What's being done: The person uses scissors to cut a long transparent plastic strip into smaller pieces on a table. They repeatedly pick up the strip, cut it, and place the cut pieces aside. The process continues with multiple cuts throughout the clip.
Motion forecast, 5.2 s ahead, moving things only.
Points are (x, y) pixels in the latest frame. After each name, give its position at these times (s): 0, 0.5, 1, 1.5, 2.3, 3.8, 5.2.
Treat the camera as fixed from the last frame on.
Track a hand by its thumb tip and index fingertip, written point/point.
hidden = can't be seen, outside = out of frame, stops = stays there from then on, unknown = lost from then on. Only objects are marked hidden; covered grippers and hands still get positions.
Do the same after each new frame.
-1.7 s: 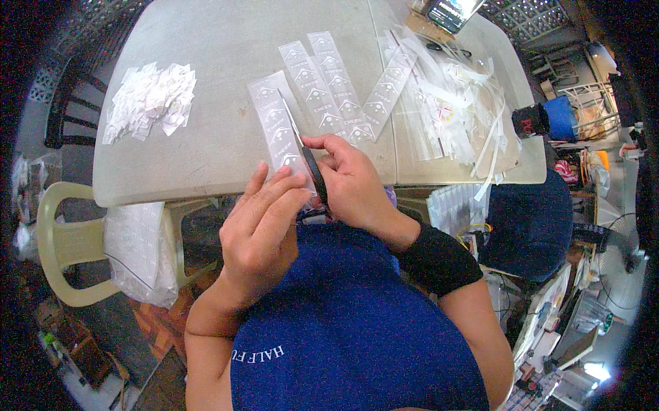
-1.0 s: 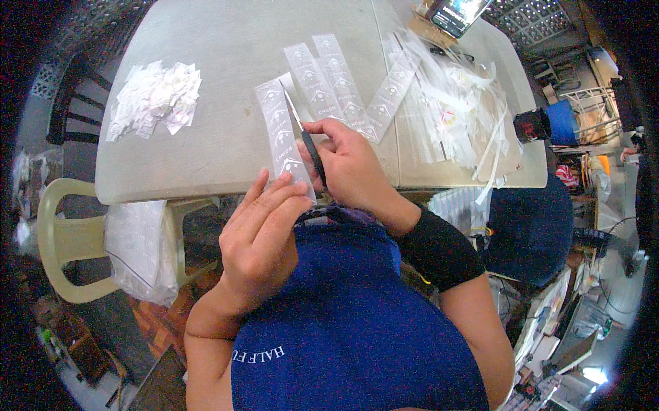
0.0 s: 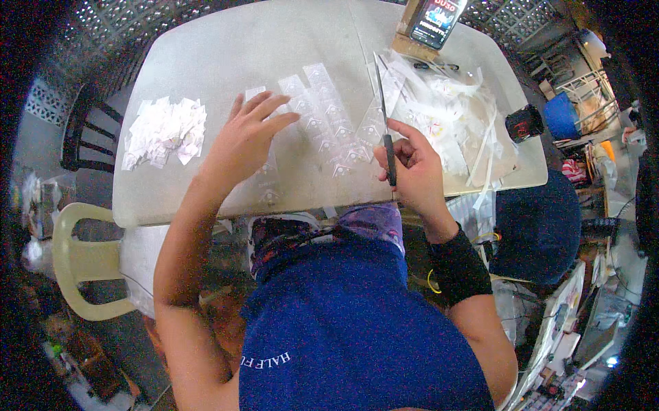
black-handled scissors: (387, 134) (389, 137) (342, 184) (393, 126) (336, 195) (406, 90) (403, 147)
clear printed plastic strip: (311, 123) (303, 106) (275, 95) (243, 92) stops
clear printed plastic strip: (335, 115) (309, 91) (283, 77) (264, 91) stops
clear printed plastic strip: (372, 123) (372, 123) (372, 123) (372, 123) (321, 63) (243, 63) (244, 66)
left hand: (268, 134)/(293, 115) (289, 101)/(295, 82) (264, 88)/(264, 75) (337, 186)/(340, 154) (290, 93)/(311, 77) (246, 88)/(244, 72) (254, 216)/(268, 200)
right hand: (372, 154)/(386, 124) (378, 168)/(391, 132) (371, 209)/(350, 173) (396, 162)/(403, 128) (359, 218)/(343, 181) (409, 119)/(419, 89) (384, 184)/(401, 140)

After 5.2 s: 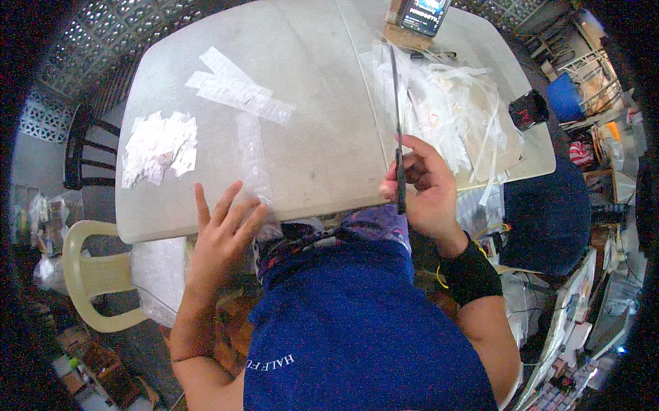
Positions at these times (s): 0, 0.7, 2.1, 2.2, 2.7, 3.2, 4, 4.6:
black-handled scissors: (398, 146) (382, 145) (311, 227) (311, 227) (336, 214) (352, 197) (403, 112) (386, 159)
clear printed plastic strip: (253, 164) (317, 197) (275, 189) (275, 190) (276, 215) (306, 255) (297, 220) (332, 193)
left hand: (251, 226)/(264, 210) (312, 198)/(307, 196) (268, 185)/(263, 193) (267, 187)/(261, 195) (268, 211)/(262, 211) (306, 258)/(300, 253) (298, 206)/(288, 214) (340, 191)/(331, 195)
right hand: (381, 186)/(396, 138) (351, 180)/(365, 141) (310, 263)/(308, 235) (309, 264)/(309, 239) (324, 250)/(326, 220) (334, 226)/(338, 188) (403, 144)/(417, 104) (359, 189)/(370, 155)

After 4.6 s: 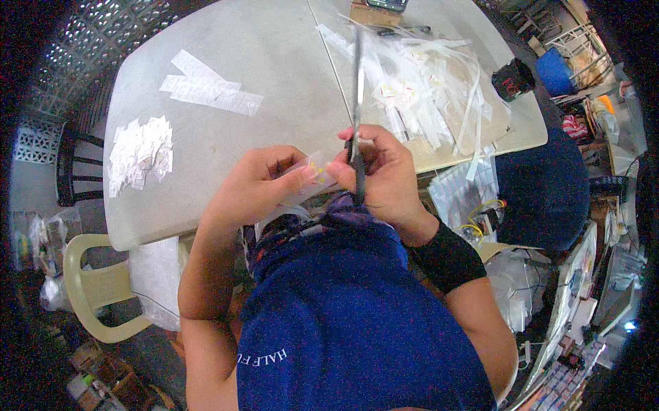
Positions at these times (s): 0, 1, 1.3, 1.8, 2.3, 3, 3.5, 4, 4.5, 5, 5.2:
black-handled scissors: (355, 139) (327, 198) (334, 196) (349, 149) (343, 114) (319, 207) (302, 211) (301, 212) (299, 213) (312, 194) (342, 174)
clear printed plastic strip: (307, 180) (281, 159) (285, 171) (288, 235) (293, 245) (260, 158) (255, 178) (248, 189) (244, 190) (272, 227) (287, 219)
left hand: (309, 176)/(303, 181) (288, 148)/(283, 154) (295, 158)/(289, 165) (282, 239)/(276, 228) (286, 246)/(284, 238) (254, 148)/(255, 157) (261, 156)/(261, 168) (259, 160)/(260, 169) (254, 162)/(257, 170) (281, 204)/(275, 205) (288, 218)/(278, 222)
right hand: (330, 172)/(339, 136) (322, 239)/(319, 207) (321, 234)/(322, 201) (330, 181)/(341, 144) (359, 145)/(352, 110) (320, 259)/(313, 220) (303, 258)/(298, 217) (302, 256)/(299, 220) (301, 256)/(297, 220) (298, 238)/(299, 202) (315, 217)/(320, 183)

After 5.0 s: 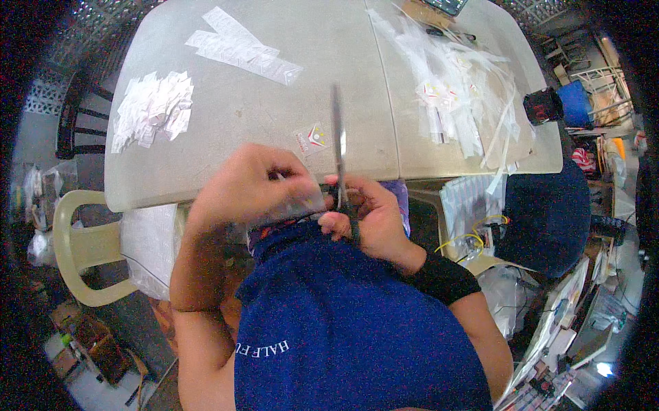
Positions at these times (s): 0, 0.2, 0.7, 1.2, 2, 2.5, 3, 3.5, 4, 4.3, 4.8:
black-handled scissors: (342, 180) (377, 165) (350, 195) (354, 194) (382, 185) (329, 202) (316, 200) (312, 200) (375, 163) (337, 199) (321, 195)
clear printed plastic strip: (293, 208) (312, 202) (306, 155) (314, 155) (335, 198) (267, 145) (267, 163) (265, 164) (305, 167) (304, 136) (291, 149)
left hand: (308, 185)/(299, 185) (314, 201)/(300, 204) (311, 146)/(305, 147) (320, 145)/(314, 147) (335, 195)/(319, 192) (267, 143)/(263, 149) (276, 153)/(271, 160) (272, 155)/(268, 161) (289, 161)/(287, 169) (293, 130)/(292, 139) (288, 141)/(287, 148)
right hand: (321, 224)/(325, 186) (342, 205)/(351, 169) (338, 242)/(342, 204) (343, 240)/(347, 204) (354, 215)/(361, 180) (326, 251)/(322, 207) (312, 244)/(311, 208) (310, 238)/(308, 210) (348, 199)/(354, 163) (329, 246)/(329, 206) (314, 237)/(314, 204)

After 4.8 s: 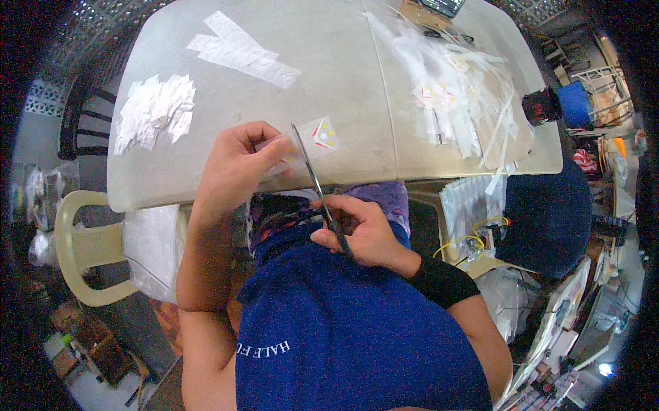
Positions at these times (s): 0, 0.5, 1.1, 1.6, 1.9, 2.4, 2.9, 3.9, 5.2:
black-handled scissors: (320, 196) (327, 198) (359, 192) (372, 186) (376, 184) (370, 187) (374, 184) (380, 157) (294, 205)
clear printed plastic strip: (290, 150) (293, 158) (345, 150) (298, 142) hidden hidden hidden hidden hidden
clear printed plastic strip: (234, 36) (234, 36) (234, 36) (234, 36) (234, 36) (232, 35) (180, 14) (294, 163) (239, 176)
small clear printed plastic pieces: (311, 135) (311, 135) (309, 137) (308, 138) (287, 138) (253, 139) stops
left hand: (287, 142)/(287, 150) (295, 140)/(292, 150) (352, 133)/(342, 141) (309, 138)/(311, 118) (275, 148)/(277, 132) (248, 61)/(246, 48) (152, 17)/(151, 12) (284, 170)/(282, 172) (244, 168)/(239, 175)
right hand: (314, 238)/(313, 205) (320, 241)/(320, 207) (345, 228)/(350, 205) (353, 210)/(357, 189) (356, 209)/(361, 188) (352, 216)/(357, 195) (354, 215)/(362, 190) (357, 196)/(367, 161) (293, 243)/(290, 214)

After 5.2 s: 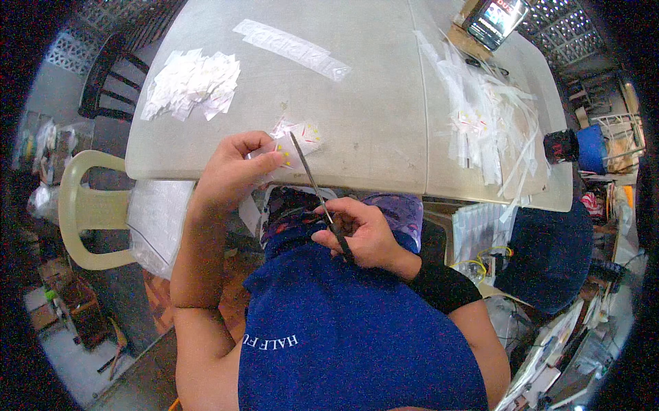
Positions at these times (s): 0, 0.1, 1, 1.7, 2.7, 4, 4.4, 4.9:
black-handled scissors: (322, 202) (328, 203) (384, 196) (340, 205) (323, 204) (370, 189) (321, 204) (317, 201)
clear printed plastic strip: (276, 164) (279, 165) (364, 188) (294, 146) (278, 160) (309, 157) (284, 155) (285, 156)
left hand: (282, 157)/(274, 163) (287, 155)/(278, 160) (359, 185)/(343, 179) (286, 134)/(282, 143) (278, 147)/(274, 155) (289, 154)/(286, 162) (276, 144)/(275, 152) (279, 146)/(277, 154)
right hand: (316, 240)/(316, 210) (320, 241)/(320, 211) (360, 225)/(367, 199) (335, 254)/(336, 212) (315, 243)/(316, 210) (351, 222)/(355, 188) (316, 248)/(316, 210) (310, 243)/(312, 207)

